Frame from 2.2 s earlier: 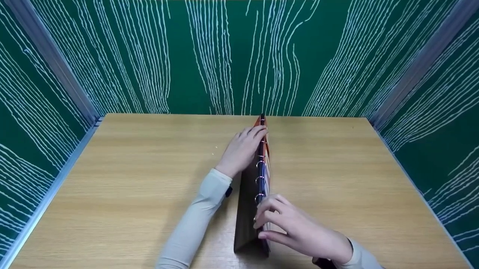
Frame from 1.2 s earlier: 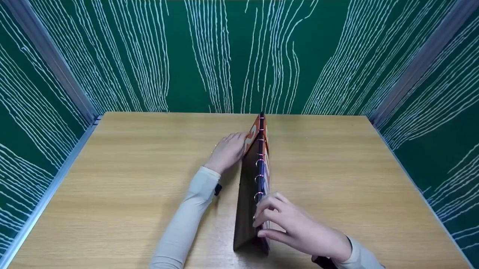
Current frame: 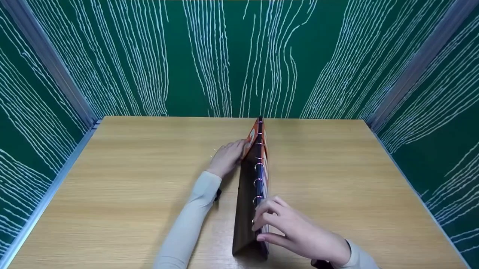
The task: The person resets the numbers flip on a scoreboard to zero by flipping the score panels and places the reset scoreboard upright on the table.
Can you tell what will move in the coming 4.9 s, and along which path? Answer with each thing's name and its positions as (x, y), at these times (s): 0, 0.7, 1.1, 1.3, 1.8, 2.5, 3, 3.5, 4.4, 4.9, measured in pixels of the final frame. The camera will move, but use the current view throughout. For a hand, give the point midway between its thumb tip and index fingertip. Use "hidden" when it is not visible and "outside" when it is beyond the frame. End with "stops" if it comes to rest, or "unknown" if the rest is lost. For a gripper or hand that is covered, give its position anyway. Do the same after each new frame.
red number card (2/4): (251, 137) (251, 136) (251, 137) (251, 137) (251, 136) (251, 135) (248, 135) (245, 132) (241, 132) (239, 129)
left hand: (253, 145) (253, 144) (251, 144) (251, 145) (253, 145) (254, 142) (249, 144) (240, 144) (230, 144) (229, 138)

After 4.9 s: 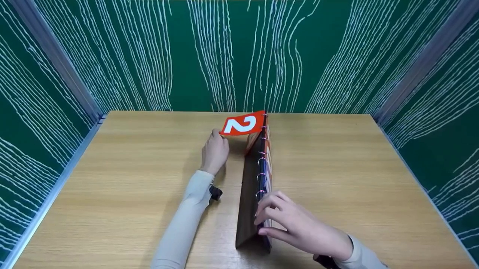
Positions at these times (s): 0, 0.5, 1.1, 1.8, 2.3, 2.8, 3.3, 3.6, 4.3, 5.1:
red number card (2/4): (243, 124) (242, 117) (242, 117) (243, 114) (252, 108) (260, 103) (276, 102) (288, 111) (291, 125) (275, 137)
left hand: (233, 133) (231, 122) (231, 119) (231, 113) (249, 112) (268, 117) (280, 125) (282, 131) (284, 133) (282, 136)

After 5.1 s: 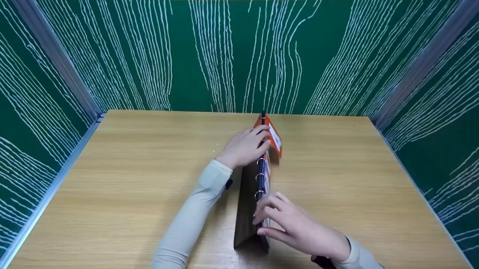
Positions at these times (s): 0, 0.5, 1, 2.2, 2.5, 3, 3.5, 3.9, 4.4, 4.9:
left hand: (281, 136) (278, 131) (277, 130) (261, 134) stops

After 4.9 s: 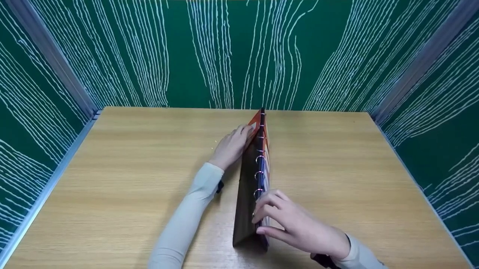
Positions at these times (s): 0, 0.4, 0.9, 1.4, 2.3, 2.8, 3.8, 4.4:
red number card (4/5): (254, 126) (252, 124) (247, 123) (244, 122) (240, 116) (241, 108) (258, 97) (262, 95)
left hand: (260, 132) (258, 132) (249, 130) (242, 128) (232, 118) (240, 106) (265, 102) (270, 104)

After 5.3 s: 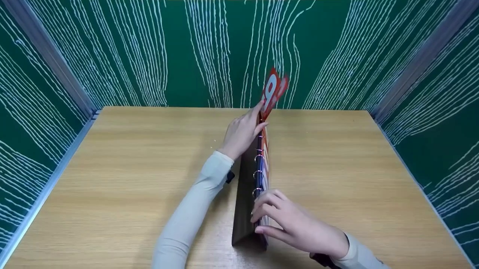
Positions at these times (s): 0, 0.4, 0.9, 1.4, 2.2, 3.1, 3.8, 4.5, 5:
red number card (4/5): (280, 93) (290, 109) (291, 115) (290, 119) (291, 124) hidden hidden hidden hidden
red number card (5/6): (270, 91) (272, 91) (272, 90) (277, 93) (290, 112) hidden hidden hidden hidden
left hand: (275, 111) (276, 112) (276, 111) (277, 112) (278, 118) (275, 117) (268, 118) (255, 130) (254, 141)

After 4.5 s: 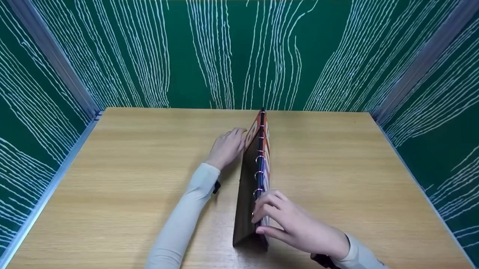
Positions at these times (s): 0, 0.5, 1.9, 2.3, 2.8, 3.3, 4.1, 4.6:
left hand: (256, 132) (256, 142) (255, 138) (251, 139) (246, 138) (241, 140) stops

